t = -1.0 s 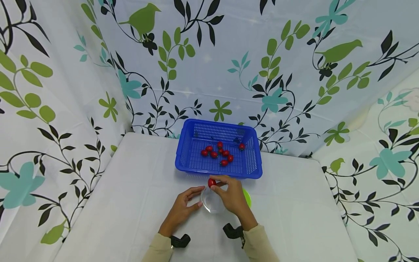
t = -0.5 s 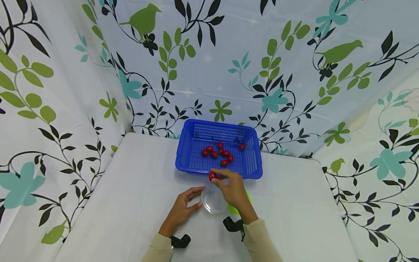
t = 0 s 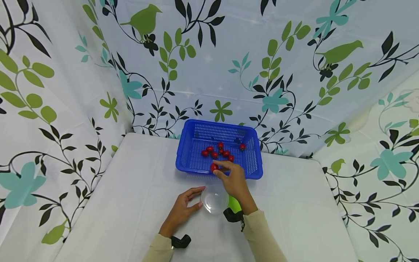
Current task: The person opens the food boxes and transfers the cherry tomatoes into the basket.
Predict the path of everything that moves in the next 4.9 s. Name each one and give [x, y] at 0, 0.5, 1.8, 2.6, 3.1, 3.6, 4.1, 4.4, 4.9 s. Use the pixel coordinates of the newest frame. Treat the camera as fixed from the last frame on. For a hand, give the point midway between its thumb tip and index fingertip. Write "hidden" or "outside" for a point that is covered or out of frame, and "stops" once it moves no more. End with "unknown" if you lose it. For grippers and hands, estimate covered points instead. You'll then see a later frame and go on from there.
red cherry tomato: [214, 168] [216, 163] [219, 151] [219, 146] [220, 146] [221, 146] [221, 148] [221, 151] [221, 152]
right hand: [210, 166] [212, 161] [215, 149] [215, 145] [216, 145] [217, 146] [218, 148] [219, 150] [218, 151]

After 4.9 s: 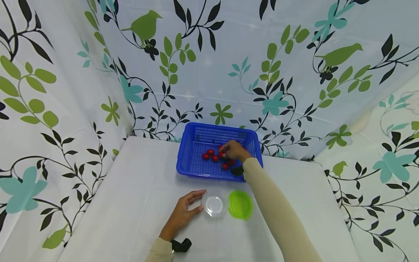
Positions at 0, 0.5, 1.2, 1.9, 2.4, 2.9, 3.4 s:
left hand: [201, 199] [201, 199] [201, 199] [201, 199] [201, 198] [200, 196] [195, 191]

